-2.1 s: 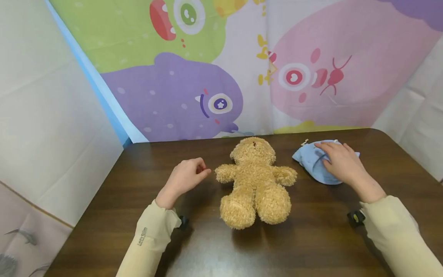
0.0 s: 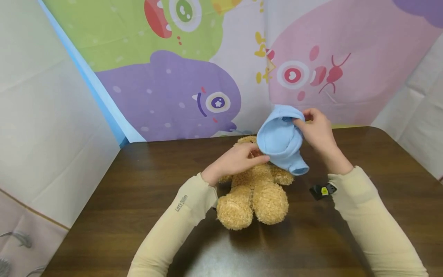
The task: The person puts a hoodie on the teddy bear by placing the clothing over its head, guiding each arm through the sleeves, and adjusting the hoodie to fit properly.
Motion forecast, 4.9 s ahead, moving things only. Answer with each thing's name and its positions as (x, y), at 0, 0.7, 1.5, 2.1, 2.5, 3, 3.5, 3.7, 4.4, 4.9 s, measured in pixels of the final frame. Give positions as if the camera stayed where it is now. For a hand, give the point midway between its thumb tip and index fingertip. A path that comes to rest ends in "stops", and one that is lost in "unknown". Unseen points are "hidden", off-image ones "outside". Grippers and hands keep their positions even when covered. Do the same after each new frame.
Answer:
light blue toy hoodie: (282, 140) (260, 131) (242, 135) (242, 160) (230, 161) (237, 129) (242, 128) (241, 128) (261, 156) (265, 159)
left hand: (262, 157) (244, 140) (226, 121) (240, 128) (236, 134) (219, 110) (227, 108) (222, 113) (231, 156) (240, 163)
right hand: (291, 120) (267, 122) (264, 123) (250, 133) (248, 137) (239, 147) (251, 137) (264, 129) (273, 132) (270, 163)

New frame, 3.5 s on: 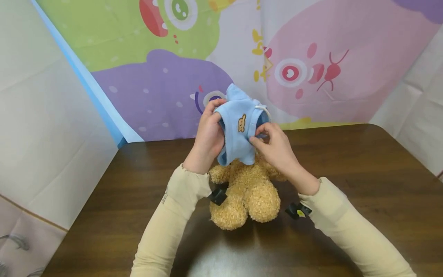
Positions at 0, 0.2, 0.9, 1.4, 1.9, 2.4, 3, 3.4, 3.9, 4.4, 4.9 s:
light blue toy hoodie: (239, 127) (239, 127) (259, 155) (263, 158) (263, 156) (258, 157) (257, 157) (259, 170) (260, 153) (249, 119) (245, 122)
tan teddy bear: (246, 183) (246, 183) (246, 183) (246, 183) (246, 183) (257, 188) (261, 189) (258, 203) (254, 194) stops
left hand: (224, 107) (220, 112) (229, 156) (239, 162) (232, 166) (229, 169) (229, 168) (228, 172) (230, 150) (226, 120) (227, 134)
right hand: (249, 136) (262, 128) (271, 130) (268, 162) (286, 167) (279, 160) (279, 167) (278, 186) (275, 155) (266, 120) (253, 132)

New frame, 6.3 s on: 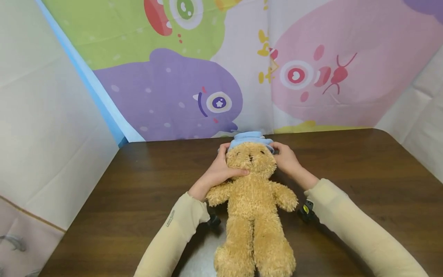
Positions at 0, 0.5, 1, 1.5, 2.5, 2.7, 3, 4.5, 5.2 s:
light blue toy hoodie: (250, 138) (251, 139) (252, 136) (252, 135) (240, 145) (240, 145) (238, 147) (259, 146) (258, 145)
tan teddy bear: (252, 201) (250, 200) (257, 199) (261, 201) (268, 203) (270, 204) (270, 204) (258, 206) (257, 206)
left hand: (238, 155) (235, 157) (237, 157) (236, 159) (236, 157) (236, 158) (237, 162) (222, 162) (239, 157)
right hand: (262, 151) (263, 153) (264, 146) (265, 148) (272, 151) (271, 151) (272, 150) (262, 151) (258, 156)

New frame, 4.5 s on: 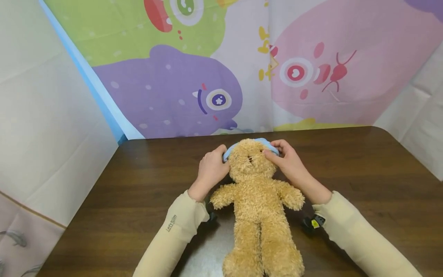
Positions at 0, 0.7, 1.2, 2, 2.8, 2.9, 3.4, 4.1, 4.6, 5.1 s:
light blue toy hoodie: (259, 143) (258, 142) (251, 150) (255, 158) (252, 157) (252, 157) (251, 157) (257, 149) (256, 148) (253, 151)
tan teddy bear: (258, 202) (257, 201) (253, 203) (255, 204) (252, 202) (252, 202) (253, 201) (260, 202) (261, 200) (268, 196)
left hand: (222, 159) (239, 155) (239, 162) (237, 176) (236, 169) (236, 167) (235, 174) (234, 162) (238, 171) (241, 171)
right hand: (262, 148) (258, 153) (257, 160) (265, 175) (268, 170) (268, 170) (269, 174) (266, 164) (267, 162) (266, 159)

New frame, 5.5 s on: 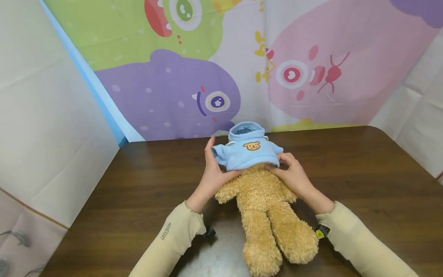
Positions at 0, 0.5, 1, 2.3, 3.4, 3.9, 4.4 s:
light blue toy hoodie: (248, 149) (250, 149) (252, 154) (255, 158) (257, 154) (259, 154) (250, 154)
tan teddy bear: (259, 193) (258, 195) (259, 197) (265, 200) (265, 199) (261, 197) (254, 199)
left hand: (226, 153) (232, 162) (230, 170) (232, 162) (234, 165) (239, 158) (238, 159)

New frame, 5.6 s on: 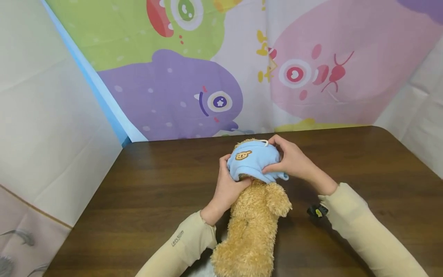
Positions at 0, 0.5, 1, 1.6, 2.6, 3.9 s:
light blue toy hoodie: (253, 161) (253, 162) (250, 162) (249, 163) (255, 162) (252, 171)
right hand: (260, 158) (266, 158) (264, 161) (262, 163) (265, 145) (262, 167)

